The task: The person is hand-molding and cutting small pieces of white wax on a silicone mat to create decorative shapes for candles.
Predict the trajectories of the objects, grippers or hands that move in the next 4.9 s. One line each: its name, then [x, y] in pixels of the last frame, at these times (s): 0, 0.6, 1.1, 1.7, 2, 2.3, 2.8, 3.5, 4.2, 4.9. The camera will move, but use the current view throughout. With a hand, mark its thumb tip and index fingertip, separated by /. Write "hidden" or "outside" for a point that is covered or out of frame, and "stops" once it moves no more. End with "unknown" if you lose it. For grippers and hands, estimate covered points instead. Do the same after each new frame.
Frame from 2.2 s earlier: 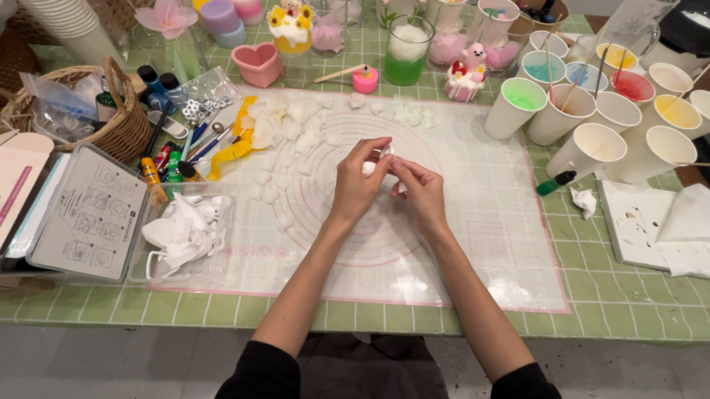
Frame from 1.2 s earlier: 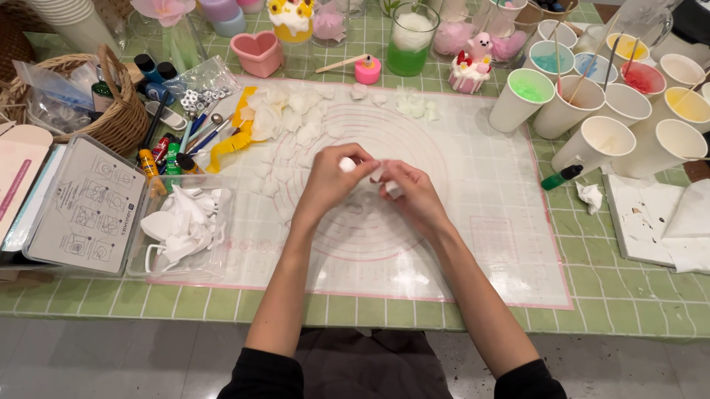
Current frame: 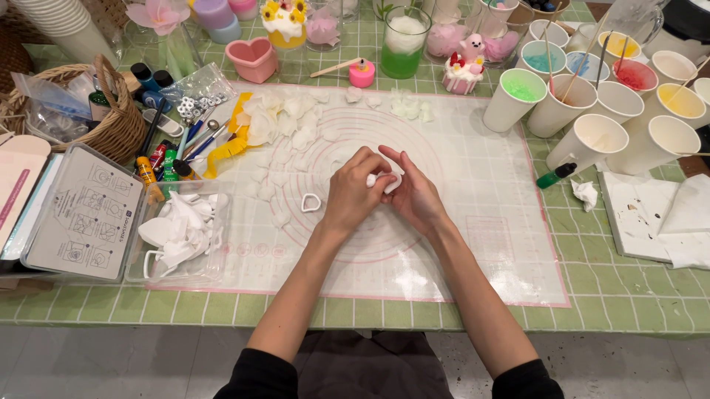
white silicone petal mold half: [372, 180] [353, 168] [348, 159] [374, 156] [383, 163] [383, 163] [381, 164] [388, 160] [394, 157] [394, 151]
white silicone petal mold half: [393, 183] [385, 170] [386, 172] [392, 168] [392, 171] [390, 172] [390, 171] [388, 169] [394, 167] [393, 159]
left hand: [393, 176]/[386, 173] [377, 161]/[375, 160] [339, 144]/[351, 137] [383, 163]/[378, 144] [391, 172]/[388, 146] [392, 175]/[384, 146] [400, 172]/[376, 140] [409, 172]/[380, 138] [385, 160]/[380, 145] [384, 161]/[380, 141]
right hand: [407, 153]/[378, 149] [387, 173]/[378, 149] [388, 170]/[378, 156] [394, 166]/[385, 153] [396, 166]/[385, 152] [400, 163]/[383, 153] [410, 157]/[384, 148] [412, 155]/[387, 145] [406, 158]/[396, 140] [394, 165]/[399, 141]

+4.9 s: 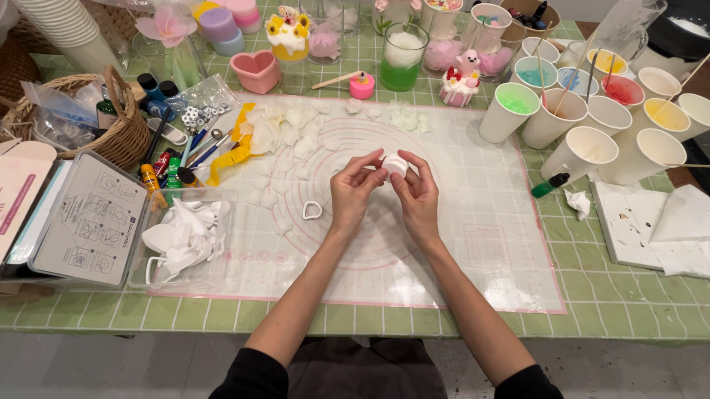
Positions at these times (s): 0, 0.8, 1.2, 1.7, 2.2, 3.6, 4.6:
white silicone petal mold half: [395, 162] [394, 171] [393, 175] [391, 165] [388, 172] [351, 163] [351, 173]
thin white wax petal: hidden hidden hidden hidden hidden [389, 173] [378, 158]
left hand: [385, 171]/[381, 152] [390, 182]/[388, 171] [391, 180]/[389, 175] [391, 172]/[390, 165] [389, 179]/[387, 170] [368, 172]/[364, 156] [374, 166]/[369, 165]
right hand: [395, 175]/[399, 152] [395, 181]/[397, 170] [393, 181]/[396, 174] [394, 178]/[398, 156] [394, 183]/[394, 172] [399, 178]/[389, 164] [409, 174]/[386, 169]

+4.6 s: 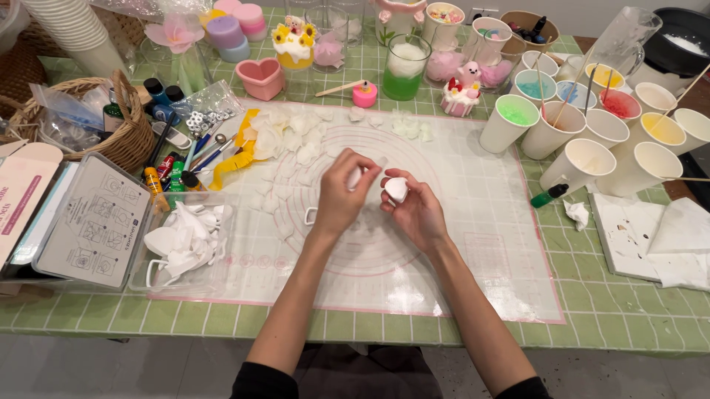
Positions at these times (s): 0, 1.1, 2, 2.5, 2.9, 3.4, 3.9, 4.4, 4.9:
white silicone petal mold half: [354, 177] [346, 181] [347, 182] [297, 158] hidden hidden hidden hidden [313, 252]
white silicone petal mold half: [396, 188] [406, 201] [408, 203] [416, 198] [418, 197] [415, 200] [416, 199] hidden hidden
thin white wax petal: [380, 163] [375, 180] [379, 180] [324, 150] hidden hidden hidden hidden hidden
left hand: [376, 171]/[371, 170] [370, 176]/[365, 187] [375, 178]/[366, 184] [325, 149]/[318, 154] [316, 162]/[312, 158] [295, 188]/[298, 175] [315, 164]/[316, 160] [318, 221]/[325, 203] [297, 227]/[310, 212]
right hand: [410, 180]/[388, 174] [382, 193]/[384, 182] [385, 191]/[386, 184] [397, 181]/[396, 171] [402, 181]/[397, 173] [399, 183]/[393, 178] [400, 183]/[393, 180] [420, 174]/[414, 168] [429, 174]/[422, 166]

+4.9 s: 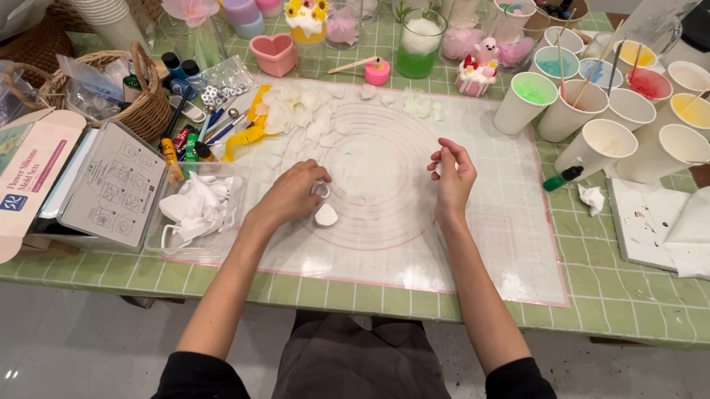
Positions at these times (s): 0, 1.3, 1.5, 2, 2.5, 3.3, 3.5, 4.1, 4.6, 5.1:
white petal-shaped outline cutter: [321, 190] [371, 176] [372, 175] [371, 177] [368, 179] hidden hidden [353, 144] [386, 143] [387, 141]
left hand: [312, 197]/[326, 183] [371, 179]/[370, 163] [371, 182]/[372, 162] [367, 184]/[363, 172] [360, 179]/[364, 176] [379, 181]/[376, 168] [372, 176]/[373, 171] [372, 154]/[368, 143] [373, 139]/[381, 139] [373, 139]/[382, 138]
right hand: [445, 149]/[438, 141] [378, 181]/[380, 173] [374, 182]/[379, 175] [369, 186]/[380, 176] [366, 191]/[382, 186] [384, 190]/[391, 164] [383, 192]/[389, 166] [382, 191]/[391, 169] [376, 157]/[387, 128] [381, 149]/[390, 128]

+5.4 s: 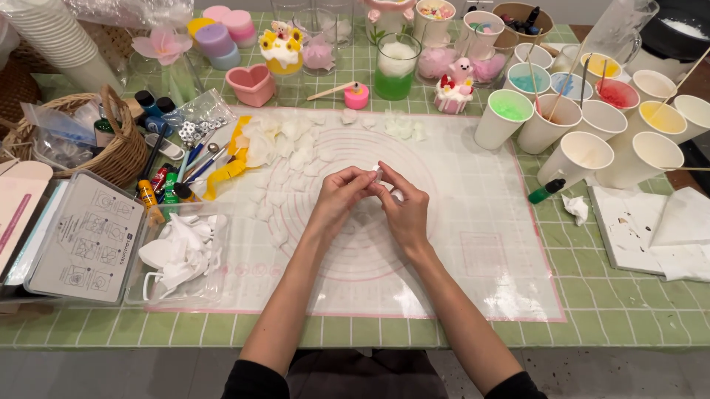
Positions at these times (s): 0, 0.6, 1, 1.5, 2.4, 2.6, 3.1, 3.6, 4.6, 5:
white petal-shaped outline cutter: [376, 173] [375, 176] [373, 177] [375, 178] [348, 176] [346, 180] [339, 184] [342, 188] [343, 189] [284, 204]
white silicone petal mold half: [397, 195] [398, 197] [397, 197] [400, 199] [392, 202] [387, 206] [379, 204] [363, 201] [362, 199] [367, 195]
thin white wax petal: hidden hidden hidden [377, 178] [382, 169] [374, 174] [367, 195] [362, 198] [362, 195] [367, 193]
left hand: [366, 173]/[373, 178] [370, 174]/[377, 181] [370, 175]/[379, 182] [371, 174]/[382, 181] [367, 172]/[349, 184] [368, 176]/[343, 184] [362, 196]/[352, 196] [358, 198]/[342, 199] [357, 193]/[343, 194] [312, 199]/[285, 211]
right hand: [373, 185]/[380, 161] [375, 188]/[379, 166] [376, 188]/[378, 168] [377, 186]/[379, 166] [394, 172]/[381, 178] [393, 174]/[375, 181] [380, 199]/[376, 191] [374, 188]/[354, 186] [365, 194]/[353, 181] [374, 190]/[360, 179]

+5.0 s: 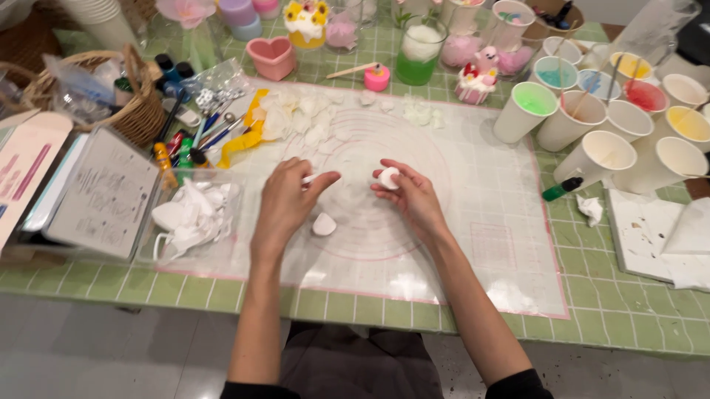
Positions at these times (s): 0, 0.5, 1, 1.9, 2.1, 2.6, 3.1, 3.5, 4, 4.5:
white petal-shaped outline cutter: [307, 180] [272, 216] [276, 231] stops
white silicone petal mold half: [324, 225] [324, 225] [322, 223] [388, 166] [392, 168] [410, 162] [404, 161] [403, 159] [405, 169] [402, 169]
white silicone petal mold half: [388, 178] [386, 176] [388, 175] [395, 169] [395, 176] [408, 170] [403, 170] [401, 169] [405, 176] [403, 175]
left hand: [335, 177]/[306, 187] [283, 223]/[272, 219] [334, 237]/[316, 213] [392, 179]/[386, 155] [395, 181]/[395, 158] [404, 182]/[401, 142] [403, 177]/[400, 155] [405, 176]/[399, 156] [411, 176]/[408, 166] [401, 173]/[399, 168]
right hand: [396, 174]/[383, 161] [396, 172]/[381, 156] [400, 168]/[385, 155] [410, 164]/[391, 151] [411, 165]/[390, 152] [417, 167]/[405, 147] [413, 173]/[406, 145] [408, 176]/[405, 148] [413, 173]/[410, 168] [411, 172]/[406, 169]

